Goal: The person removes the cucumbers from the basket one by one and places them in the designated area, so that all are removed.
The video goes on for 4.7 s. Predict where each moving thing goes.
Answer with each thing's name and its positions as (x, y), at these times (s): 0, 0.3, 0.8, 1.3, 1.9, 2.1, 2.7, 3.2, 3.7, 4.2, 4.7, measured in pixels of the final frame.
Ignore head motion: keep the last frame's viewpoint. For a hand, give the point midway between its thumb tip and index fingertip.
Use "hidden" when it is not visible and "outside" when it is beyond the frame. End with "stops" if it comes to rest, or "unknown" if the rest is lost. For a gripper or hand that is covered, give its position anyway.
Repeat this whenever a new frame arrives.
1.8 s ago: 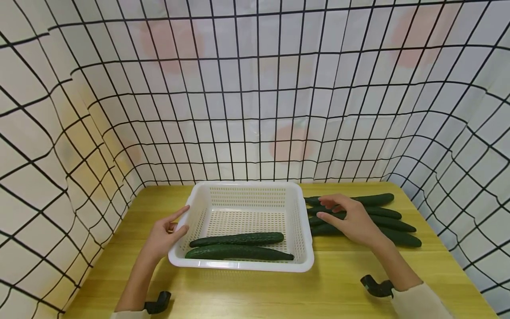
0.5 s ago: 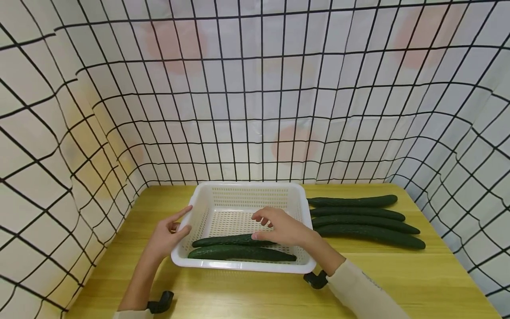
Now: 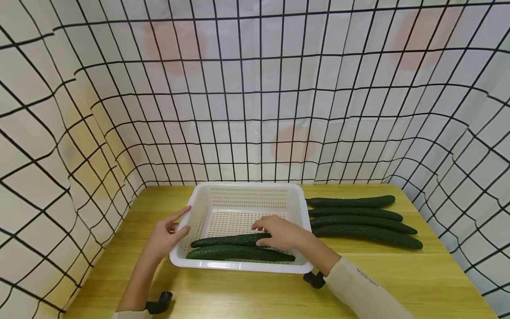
dark green cucumber: (238, 239) (238, 239) (240, 238) (241, 238) (241, 232) (242, 230) (266, 213) (294, 212) (324, 213) (350, 214) (363, 223)
right hand: (257, 236) (259, 238) (262, 236) (256, 236) (256, 230) (259, 226) (289, 213) (317, 212) (346, 214) (371, 218) (386, 228)

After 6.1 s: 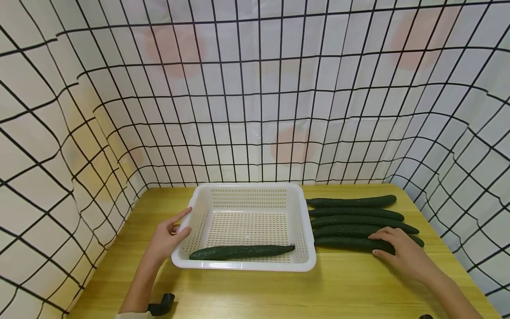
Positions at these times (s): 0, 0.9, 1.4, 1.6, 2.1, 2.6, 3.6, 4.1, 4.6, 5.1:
dark green cucumber: (241, 252) (241, 252) (241, 252) (241, 252) (241, 252) (241, 252) (242, 253) (241, 245) (246, 230) (276, 220)
right hand: (372, 244) (335, 217) (296, 219) (282, 223) (258, 229) (254, 245) (259, 253) (255, 242) (264, 228) (299, 220)

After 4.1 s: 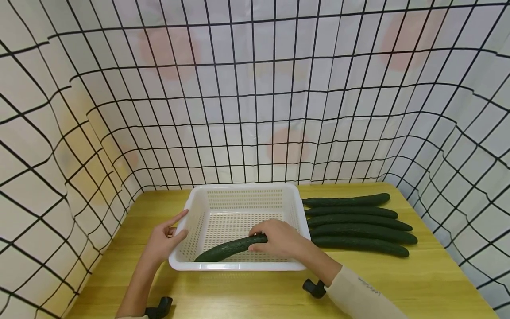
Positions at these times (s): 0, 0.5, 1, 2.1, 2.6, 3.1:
dark green cucumber: (238, 245) (242, 230) (272, 220) (355, 223) (367, 245) (359, 253)
right hand: (251, 243) (261, 228) (295, 219) (374, 227) (385, 248) (375, 254)

